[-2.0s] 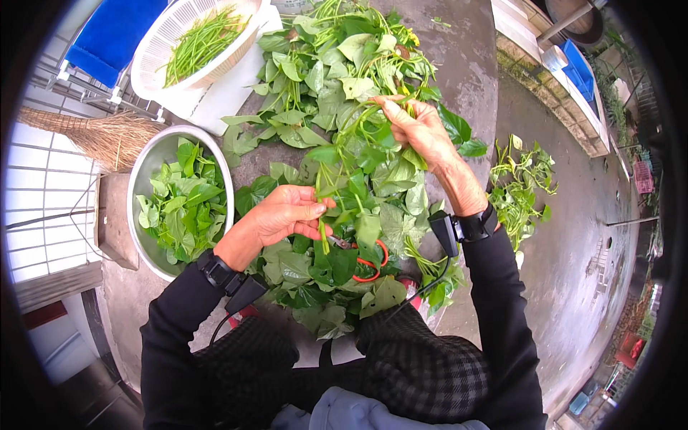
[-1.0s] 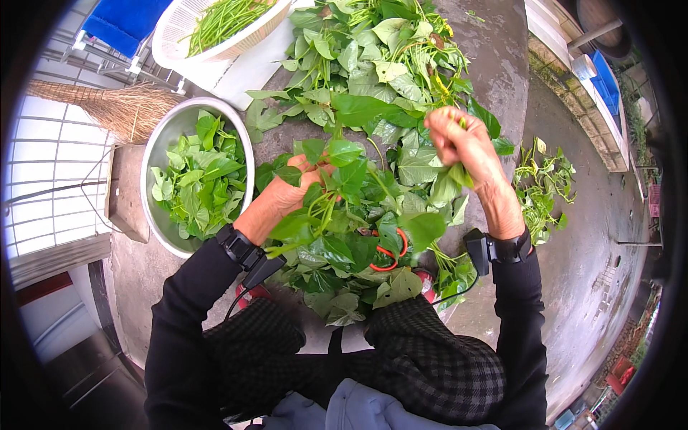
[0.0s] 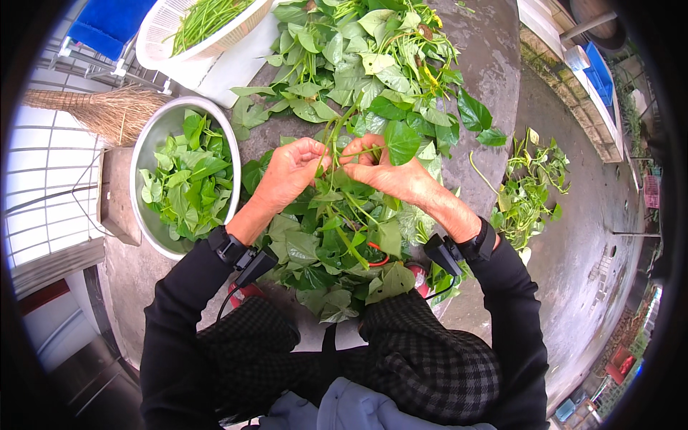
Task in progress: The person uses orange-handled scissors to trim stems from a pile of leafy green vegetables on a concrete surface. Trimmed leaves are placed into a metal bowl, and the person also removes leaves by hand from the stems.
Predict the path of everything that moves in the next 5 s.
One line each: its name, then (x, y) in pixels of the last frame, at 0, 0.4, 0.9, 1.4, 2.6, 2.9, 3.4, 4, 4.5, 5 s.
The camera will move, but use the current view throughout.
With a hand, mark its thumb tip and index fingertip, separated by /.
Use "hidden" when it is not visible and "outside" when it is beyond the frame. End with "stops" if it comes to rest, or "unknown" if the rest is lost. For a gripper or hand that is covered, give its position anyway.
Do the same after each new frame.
long leafy sweet potato vine: (335, 177) (335, 175) (327, 177) (325, 187) (327, 174) (326, 167) (327, 166) (316, 162) (314, 163) (315, 169)
handful of plucked green leaves: hidden hidden (401, 187) (389, 192) (380, 208) (374, 212) (390, 214) (372, 202) (395, 193) (399, 177)
left hand: (327, 158)/(328, 156) (326, 153)/(325, 152) (318, 162)/(321, 158) (315, 157)/(316, 153) (316, 145)/(317, 143) (314, 145)/(315, 144) (312, 139)/(312, 132) (304, 139)/(304, 139) (294, 139)/(303, 137) (298, 153)/(305, 134)
right hand: (344, 169)/(347, 163) (345, 147)/(342, 157) (372, 142)/(372, 149) (351, 157)/(343, 168) (338, 174)/(337, 184) (352, 163)/(348, 165) (346, 183)/(350, 194) (363, 160)/(358, 173) (373, 169)/(373, 181) (370, 224)/(372, 221)

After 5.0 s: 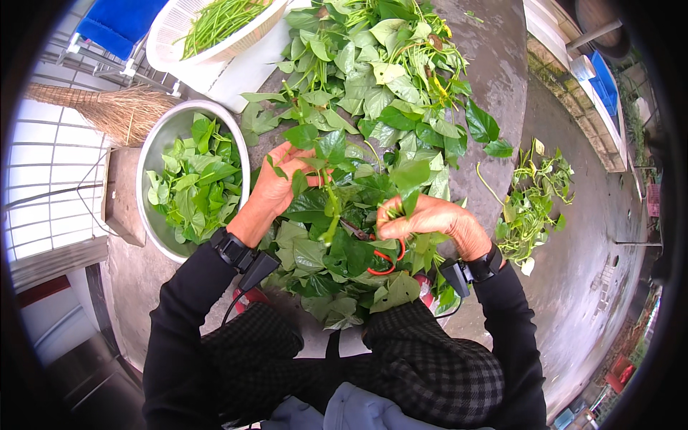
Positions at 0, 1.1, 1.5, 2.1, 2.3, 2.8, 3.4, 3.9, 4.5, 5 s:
long leafy sweet potato vine: (325, 177) (327, 189) (343, 231) (351, 195) (458, 132) hidden hidden hidden hidden hidden
handful of plucked green leaves: (409, 188) (401, 170) (175, 164) hidden hidden hidden hidden hidden hidden hidden
branching vine with broad leaves: hidden hidden hidden hidden hidden hidden (349, 149) (347, 195) (407, 184) (385, 192)
short leafy vine stem: hidden hidden hidden hidden hidden hidden hidden hidden (357, 136) (307, 101)
left hand: (309, 162)/(316, 142) (318, 168)/(319, 161) (337, 203)/(333, 199) (353, 182)/(353, 178) (339, 161)/(341, 159) (323, 117)/(294, 92) (355, 203)/(351, 181) (296, 116)/(294, 131) (298, 127)/(308, 126) (339, 144)/(335, 117)
right hand: (379, 234)/(380, 231) (398, 129)/(391, 134) (147, 142)/(167, 145) (400, 157)/(398, 157) (519, 140)/(514, 136) (470, 169)/(461, 167) (346, 156)/(344, 153) (349, 211)/(341, 198) (416, 170)/(416, 170) (383, 200)/(381, 185)

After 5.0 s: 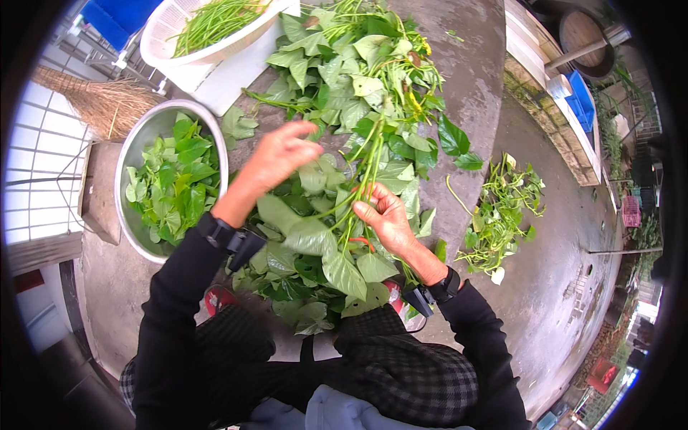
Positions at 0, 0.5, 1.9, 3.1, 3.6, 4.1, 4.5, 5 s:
branching vine with broad leaves: (357, 199) (343, 215) (327, 215) (323, 216) (325, 209) (328, 197) (326, 221) (329, 199)
bunch of long-stalked leaves: hidden hidden (349, 202) (352, 208) (361, 206) (352, 204) (397, 183) (371, 216)
left hand: (316, 150)/(313, 126) (342, 195)/(341, 195) (332, 184)/(333, 189) (330, 187)/(324, 190) (322, 170)/(330, 175) (331, 182)/(328, 187) (331, 202)/(327, 210) (334, 184)/(335, 179)
right hand: (355, 206)/(353, 192) (350, 190)/(347, 190) (330, 206)/(347, 208) (350, 202)/(350, 196) (333, 211)/(333, 218) (348, 201)/(349, 195) (372, 181)/(367, 174) (338, 197)/(346, 194)

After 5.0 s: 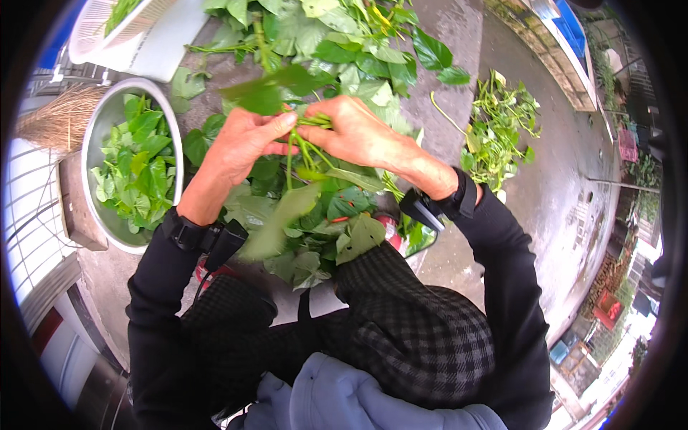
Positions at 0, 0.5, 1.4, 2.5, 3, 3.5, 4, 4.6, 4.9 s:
branching vine with broad leaves: (290, 134) (311, 168) (293, 126) (279, 119) (247, 87) (288, 92) (498, 67) hidden hidden
short leafy vine stem: (231, 48) (231, 48) (231, 48) (231, 48) (231, 48) (231, 48) (231, 48) (248, 60) (267, 88)
bunch of long-stalked leaves: (344, 145) (442, 104) hidden hidden hidden hidden hidden hidden hidden
small bunch of tender leaves: hidden hidden hidden (341, 138) (327, 158) (345, 156) (447, 120) (374, 132) (361, 104)
left hand: (291, 115)/(294, 111) (319, 170)/(316, 174) (286, 101)/(291, 106) (276, 99)/(280, 103) (269, 86)/(268, 85) (304, 108)/(301, 110) (236, 78)/(233, 61) (234, 68)/(229, 67) (246, 86)/(249, 78)
right hand: (299, 130)/(311, 126) (389, 116)/(386, 118) (312, 122)/(302, 128) (306, 112)/(298, 127) (292, 126)/(286, 139) (312, 123)/(310, 133) (469, 86)/(452, 80) (352, 106)/(350, 109) (347, 80)/(343, 83)

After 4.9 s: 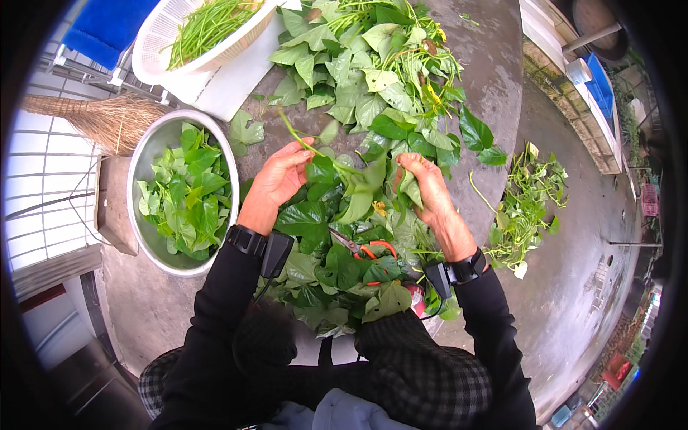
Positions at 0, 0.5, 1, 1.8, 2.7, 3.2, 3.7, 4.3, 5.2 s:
short leafy vine stem: (328, 159) (330, 186) (336, 191) (324, 192) (325, 200) (308, 199) (300, 172) (376, 178) hidden
small bunch of tender leaves: (409, 185) (392, 226) (384, 228) (424, 203) (405, 162) (363, 221) (258, 108) hidden hidden
left hand: (307, 150)/(309, 141) (312, 166)/(317, 165) (315, 169)/(322, 169) (297, 156)/(309, 157) (309, 164)/(321, 165) (305, 161)/(317, 167) (313, 162)/(321, 157) (339, 173)/(346, 171) (313, 161)/(319, 157)
right hand: (399, 160)/(395, 162) (366, 196)/(365, 198) (358, 198)/(355, 190) (404, 176)/(397, 176) (398, 137)/(388, 139) (336, 188)/(330, 199) (277, 83)/(265, 69) (412, 179)/(410, 182) (367, 215)/(355, 200)

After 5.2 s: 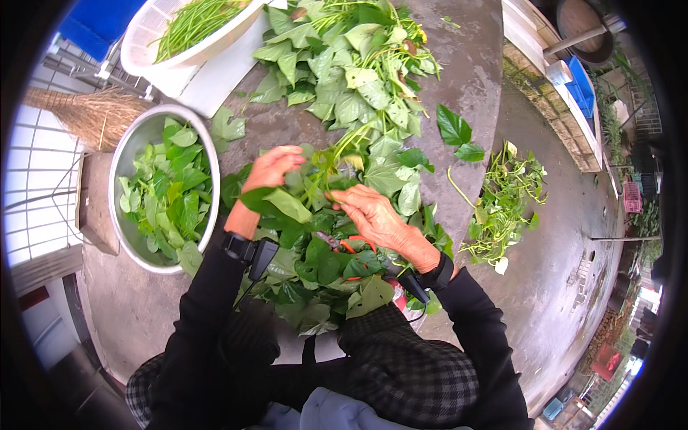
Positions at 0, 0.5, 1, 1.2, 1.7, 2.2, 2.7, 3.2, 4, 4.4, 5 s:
leafy vine with yellowed leaves: (328, 177) (339, 208) (334, 204) (331, 205) (320, 210) (315, 197) (318, 200) (314, 209) (322, 196) stops
left hand: (293, 156)/(299, 152) (324, 171)/(333, 178) (330, 168)/(327, 149) (330, 171)/(326, 151) (320, 180)/(326, 165) (319, 165)/(327, 157) (323, 163)/(327, 159) (321, 174)/(326, 177) (316, 191)/(325, 180) (325, 183)/(323, 184) (322, 190)/(324, 186)
right hand: (346, 209)/(335, 193) (375, 239)/(365, 248) (373, 195)/(367, 183) (340, 195)/(343, 195) (375, 163)/(380, 163) (331, 184)/(324, 176) (326, 177)/(325, 180) (359, 165)/(363, 173) (374, 169)/(372, 171) (335, 209)/(343, 210) (348, 192)/(351, 189)

